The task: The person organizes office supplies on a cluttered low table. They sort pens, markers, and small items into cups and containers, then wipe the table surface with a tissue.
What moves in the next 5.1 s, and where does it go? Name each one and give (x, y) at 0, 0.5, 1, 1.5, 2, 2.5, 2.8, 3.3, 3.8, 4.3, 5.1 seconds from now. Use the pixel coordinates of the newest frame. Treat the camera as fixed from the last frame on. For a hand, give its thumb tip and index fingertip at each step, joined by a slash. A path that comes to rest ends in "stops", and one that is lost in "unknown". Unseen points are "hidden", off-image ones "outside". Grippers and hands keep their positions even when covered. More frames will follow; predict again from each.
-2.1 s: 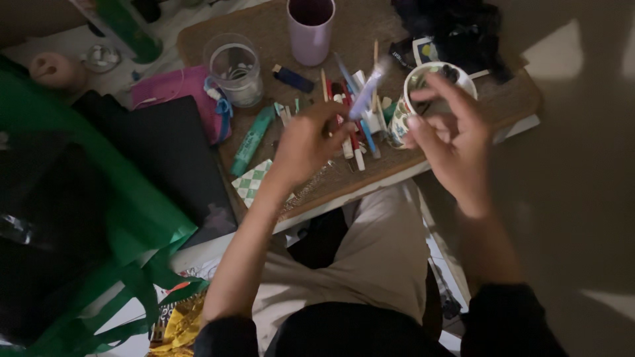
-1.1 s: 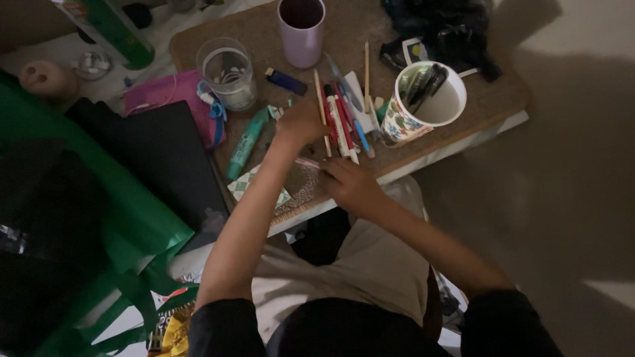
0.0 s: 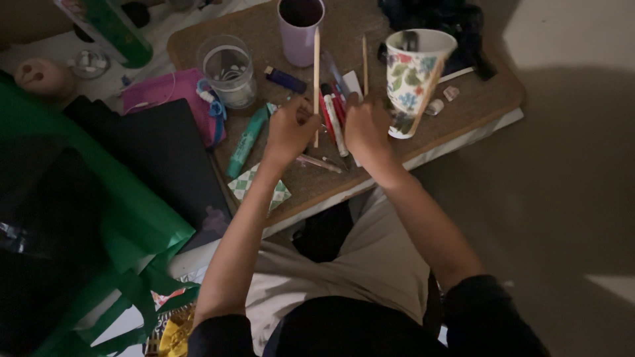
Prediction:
floral paper cup: (415, 79) (415, 79) (415, 79) (415, 79) (405, 62) (430, 35) (439, 32) (463, 97) (489, 91) (480, 101) (460, 100)
wooden pencil: (316, 84) (332, 81) (348, 61) (365, 61) (337, 48) outside outside (459, 16) outside stops
wooden pencil: (365, 67) (375, 73) (379, 56) (370, 61) (345, 53) outside outside (462, 21) outside stops
black pen: hidden hidden hidden hidden hidden (374, 41) (374, 41) (374, 41) (374, 41) (394, 23) (422, 16)
left hand: (317, 118)/(311, 114) (334, 116)/(330, 98) (352, 101)/(359, 97) (358, 106)/(360, 102) (342, 94)/(338, 90) (346, 46)/(339, 39) outside (464, 64)/(457, 43) (392, 23)/(378, 26) (386, 37)/(366, 35) (449, 80)/(451, 54)
right hand: (359, 109)/(357, 103) (376, 112)/(376, 110) (362, 127)/(363, 120) (357, 124)/(358, 122) (392, 62)/(438, 17) (391, 79)/(432, 21) (400, 75)/(441, 16) (402, 130)/(446, 73) (431, 125)/(474, 85) (421, 136)/(461, 97) (408, 134)/(455, 84)

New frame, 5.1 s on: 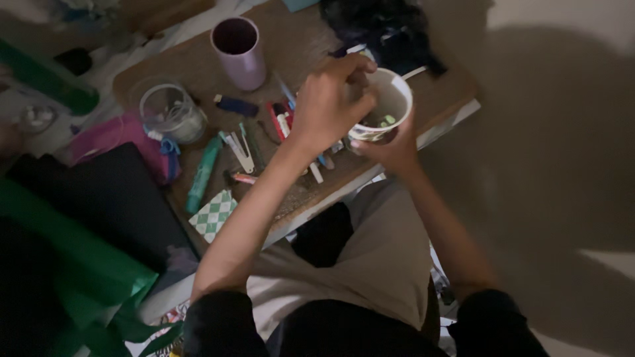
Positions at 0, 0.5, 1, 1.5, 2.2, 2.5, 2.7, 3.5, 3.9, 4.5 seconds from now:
floral paper cup: (382, 109) (385, 106) (335, 59) (346, 55) (343, 50) stops
bright blue pen: (320, 158) (320, 158) (320, 158) (312, 151) (336, 69) (348, 32) (405, 19) hidden hidden hidden
grey-blue pen: (285, 91) (285, 91) (285, 91) (285, 91) hidden hidden hidden (320, 74) (372, 12) (353, 37)
left hand: (371, 90)/(367, 65) (296, 112)/(283, 108) (297, 132)/(275, 124) (308, 150)/(317, 140) (336, 85)/(333, 67) (331, 56)/(332, 57) (311, 97)/(293, 104) (317, 114)/(310, 96) (286, 121)/(278, 113) (284, 127)/(274, 120)
right hand: (356, 143)/(393, 88) (365, 136)/(390, 97) (322, 87)/(352, 38) (328, 85)/(354, 40) (355, 96)/(358, 68) (397, 47)/(391, 37) (416, 14)/(414, 11) (335, 71)/(332, 61) (399, 1)/outside (374, 29)/(377, 20)

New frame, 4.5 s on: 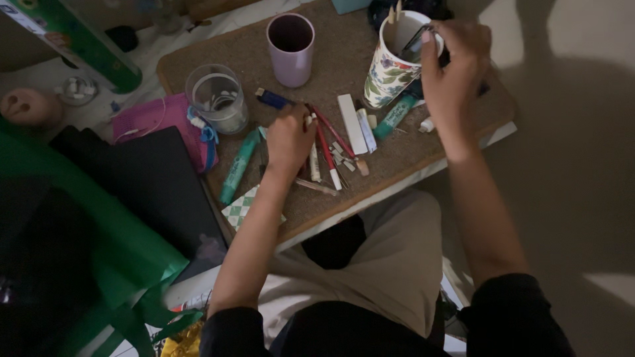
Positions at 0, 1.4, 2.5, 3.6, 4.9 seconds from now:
floral paper cup: (399, 60) (383, 55) (360, 76) (357, 78) (355, 85)
dark pink pen: (332, 132) (312, 70) (359, 69) stops
red marker with white cap: (328, 159) (328, 159) (328, 159) (317, 34) (348, 64)
red pen: (303, 116) (303, 116) (303, 116) (303, 116) (320, 63)
left hand: (316, 123)/(306, 114) (318, 81)/(315, 72) (328, 69)/(323, 50) (325, 66)/(319, 56) (321, 102)/(314, 94)
right hand: (429, 36)/(435, 27) (371, 81)/(420, 15) (351, 99)/(394, 31) (350, 100)/(400, 30) (422, 69)/(422, 60)

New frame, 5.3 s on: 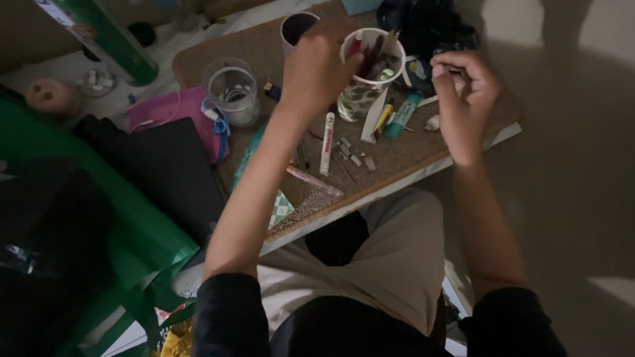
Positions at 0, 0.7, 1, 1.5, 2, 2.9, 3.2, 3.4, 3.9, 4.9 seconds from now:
pale pink patterned pen: (315, 180) (315, 180) (315, 180) (315, 180) (315, 180) (315, 180) (311, 171) (314, 166) (362, 72) hidden
white marker with black cap: (327, 140) (312, 104) (367, 79) (374, 66) (375, 53) (375, 53) (375, 53) (375, 53) hidden hidden
thin grey-green pen: hidden hidden hidden (301, 151) (297, 113) (385, 58) hidden hidden hidden hidden
left hand: (358, 54)/(349, 34) (311, 143)/(303, 136) (341, 131)/(337, 110) (277, 162)/(264, 159) (289, 151)/(283, 145) (285, 178)/(283, 162) (287, 175)/(281, 165) (293, 168)/(288, 155) (304, 120)/(290, 95) (285, 131)/(278, 113)
right hand: (436, 66)/(436, 62) (381, 105)/(381, 94) (378, 78)/(390, 43) (369, 57)/(371, 47) (348, 95)/(345, 82) (382, 62)/(392, 44) (383, 75)/(389, 55) (354, 129)/(351, 111) (413, 61)/(410, 53) (372, 66)/(400, 34)

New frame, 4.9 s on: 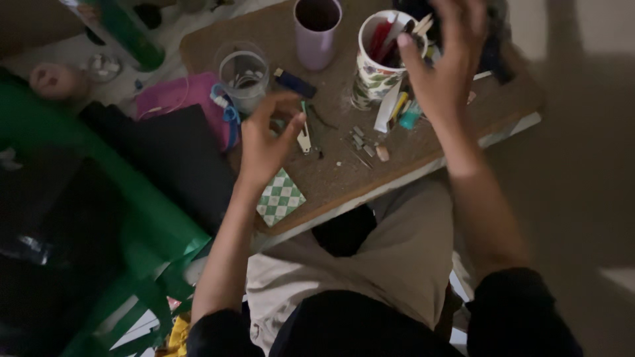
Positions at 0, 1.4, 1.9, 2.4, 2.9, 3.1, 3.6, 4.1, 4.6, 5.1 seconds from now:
purple cup: (316, 32) (316, 32) (316, 32) (316, 32) (316, 32) (316, 32) (316, 32) (316, 32) (313, 34) (325, 98)
teal and white stapler: (302, 137) (302, 137) (302, 137) (293, 124) (324, 109) (338, 51) (263, 32) outside (311, 27) (335, 91)
left hand: (302, 116)/(295, 96) (302, 210)/(285, 171) (303, 201)/(283, 167) (296, 139)/(284, 115) (314, 139)/(304, 117) (288, 125)/(273, 111) (263, 110)/(212, 85) (251, 114)/(210, 92) (248, 112)/(211, 91) (299, 138)/(261, 107)
right hand: (397, 45)/(430, 10) (367, 167)/(374, 149) (357, 157)/(363, 152) (344, 154)/(352, 143) (330, 106)/(333, 80) (337, 55)/(360, 7) (277, 34)/outside (314, 3)/outside (309, 42)/(315, 6) (332, 109)/(342, 72)

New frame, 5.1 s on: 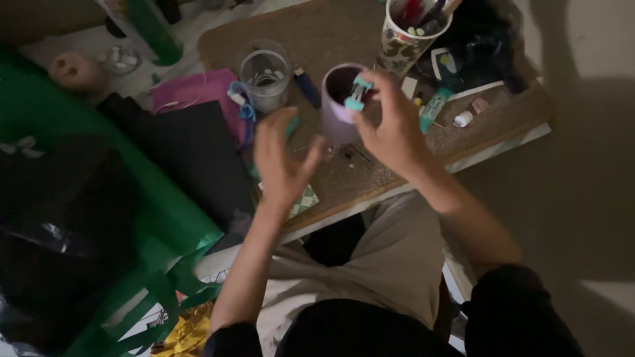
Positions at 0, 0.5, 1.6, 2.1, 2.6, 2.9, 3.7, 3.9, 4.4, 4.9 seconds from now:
purple cup: (344, 101) (322, 150) (330, 156) (331, 156) (331, 156) (330, 156) (337, 167) (331, 166) (326, 160) (325, 161)
teal and white stapler: (357, 94) (343, 133) (321, 146) stops
thin metal tool: hidden hidden hidden (384, 114) (352, 140) hidden hidden hidden hidden hidden
left hand: (317, 138)/(285, 104) (339, 174)/(310, 123) (347, 182)/(314, 132) (348, 184)/(314, 133) (347, 184)/(314, 133) (346, 184)/(311, 133) (346, 184)/(321, 143) (345, 185)/(314, 142) (345, 184)/(306, 138) (345, 183)/(305, 139)
right hand: (351, 112)/(365, 77) (342, 154)/(348, 112) (371, 158)/(371, 152) (393, 129)/(393, 124) (352, 145)/(348, 126) (370, 130)/(368, 125) (373, 143)/(379, 137) (377, 142)/(381, 132) (395, 147)/(395, 141) (394, 123)/(395, 118)

